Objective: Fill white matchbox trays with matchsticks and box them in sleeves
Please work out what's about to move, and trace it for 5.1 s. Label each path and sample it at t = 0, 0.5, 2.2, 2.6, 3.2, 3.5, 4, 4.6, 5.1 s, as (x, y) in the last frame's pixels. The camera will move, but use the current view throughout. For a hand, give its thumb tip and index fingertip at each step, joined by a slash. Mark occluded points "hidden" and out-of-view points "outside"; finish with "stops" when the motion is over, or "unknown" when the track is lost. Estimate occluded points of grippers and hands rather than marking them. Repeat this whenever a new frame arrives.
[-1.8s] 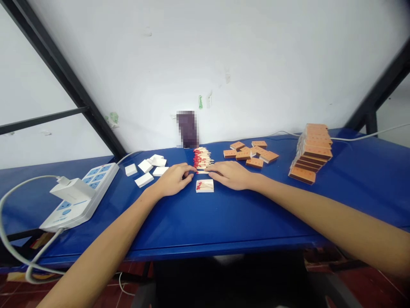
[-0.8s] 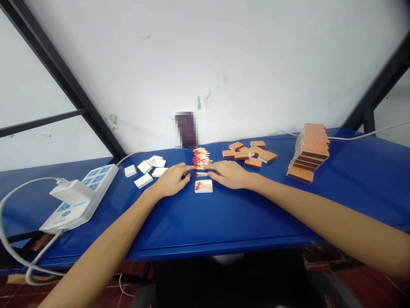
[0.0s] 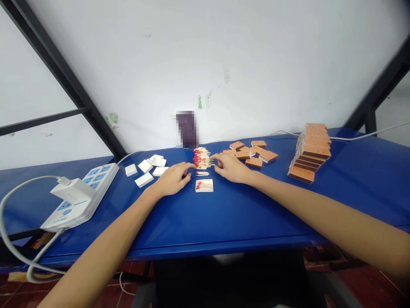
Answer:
right hand: (216, 167)/(209, 161) (214, 169)/(205, 165) (215, 170)/(203, 169) (214, 171)/(204, 171) (214, 171)/(202, 169) (214, 171)/(202, 169) (215, 170)/(203, 163) (211, 174)/(204, 173) (211, 174)/(214, 177)

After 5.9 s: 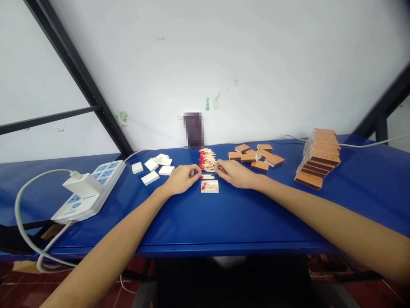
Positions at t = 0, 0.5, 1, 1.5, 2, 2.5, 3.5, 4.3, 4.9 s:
right hand: (216, 171)/(217, 174) (216, 176)/(205, 178) (216, 176)/(205, 177) (215, 177)/(205, 176) (219, 173)/(209, 172) (219, 174)/(211, 176) (218, 175)/(208, 173) (217, 173)/(217, 173) (218, 167)/(215, 166)

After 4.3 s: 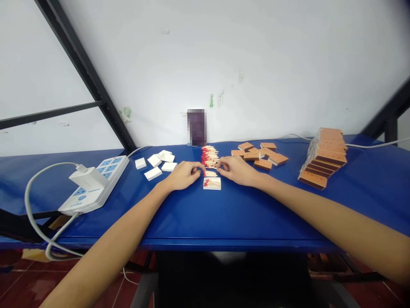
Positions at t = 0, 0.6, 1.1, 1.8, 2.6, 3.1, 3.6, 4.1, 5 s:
left hand: (199, 172)/(205, 172) (199, 173)/(207, 169) (198, 174)/(206, 172) (198, 173)/(205, 171) (202, 171)/(205, 169) (205, 178)/(207, 169) (206, 176)/(206, 172) stops
right hand: (219, 170)/(220, 171) (220, 164)/(218, 164) (215, 158)/(212, 160) (220, 169)/(221, 172) (216, 172)/(215, 174) (214, 178)/(216, 175) (214, 175)/(214, 175) (215, 176)/(215, 176) (218, 174)/(216, 176)

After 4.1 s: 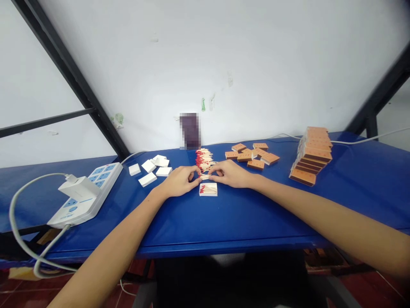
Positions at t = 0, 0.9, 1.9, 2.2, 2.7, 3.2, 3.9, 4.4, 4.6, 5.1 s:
small bunch of matchsticks: (205, 177) (206, 176) (207, 177) (206, 177) (205, 176) (206, 175) (207, 186) stops
left hand: (202, 179)/(200, 178) (204, 178)/(203, 177) (203, 179)/(205, 179) (204, 178)/(202, 179) (204, 176)/(204, 177) (205, 177)/(204, 178) (208, 187)/(202, 192) (201, 182)/(202, 185) (203, 184)/(203, 185) (197, 169)/(194, 178)
right hand: (210, 179)/(210, 178) (212, 177)/(211, 178) (212, 178)/(209, 179) (210, 178)/(210, 180) (210, 177)/(215, 179) (210, 177)/(213, 178) (214, 190)/(217, 193) (213, 185)/(215, 187) (211, 188)/(214, 189) (215, 177)/(212, 177)

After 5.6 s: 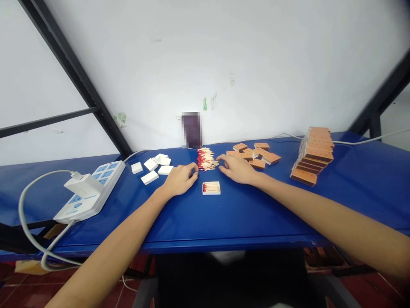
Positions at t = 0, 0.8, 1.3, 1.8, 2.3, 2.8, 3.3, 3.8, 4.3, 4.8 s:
left hand: (197, 173)/(197, 173) (201, 176)/(202, 175) (203, 178)/(202, 179) (205, 178)/(206, 173) (207, 174)/(205, 175) (203, 172)/(203, 175) (200, 175)/(200, 177) (199, 173)/(199, 177) (199, 170)/(199, 174) (202, 170)/(202, 174)
right hand: (220, 167)/(217, 161) (222, 171)/(222, 173) (221, 171)/(222, 174) (221, 172)/(222, 174) (216, 174)/(219, 174) (220, 172)/(223, 173) (216, 180)/(220, 182) (218, 179)/(220, 183) (224, 174)/(225, 176) (214, 175)/(215, 179)

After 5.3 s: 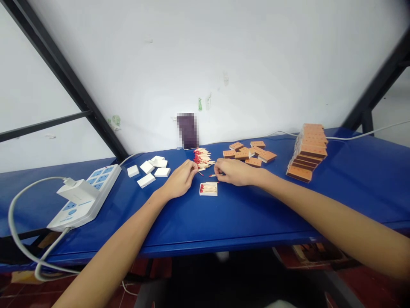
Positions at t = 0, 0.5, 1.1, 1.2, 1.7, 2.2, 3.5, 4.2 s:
white matchbox tray: (208, 189) (208, 189) (208, 189) (210, 189) (208, 186) (207, 184) (207, 181) (205, 180)
orange matchbox sleeve: hidden hidden hidden hidden hidden hidden (241, 158) (220, 176)
red-tipped matchstick: (213, 175) (208, 182) hidden hidden hidden hidden hidden hidden
red-tipped matchstick: (201, 172) (202, 171) (210, 182) hidden hidden hidden hidden hidden
left hand: (197, 169)/(197, 173) (198, 170)/(198, 175) (207, 183)/(204, 188) (207, 186)/(206, 190) (202, 180)/(201, 181) (205, 189)/(210, 178) (208, 189)/(208, 176) (206, 187)/(206, 182)
right hand: (219, 176)/(220, 177) (213, 184)/(215, 186) (223, 169)/(226, 174) (222, 172)/(223, 176) (220, 177)/(221, 180) (223, 173)/(216, 176) (235, 155)/(233, 148) (218, 184)/(214, 173)

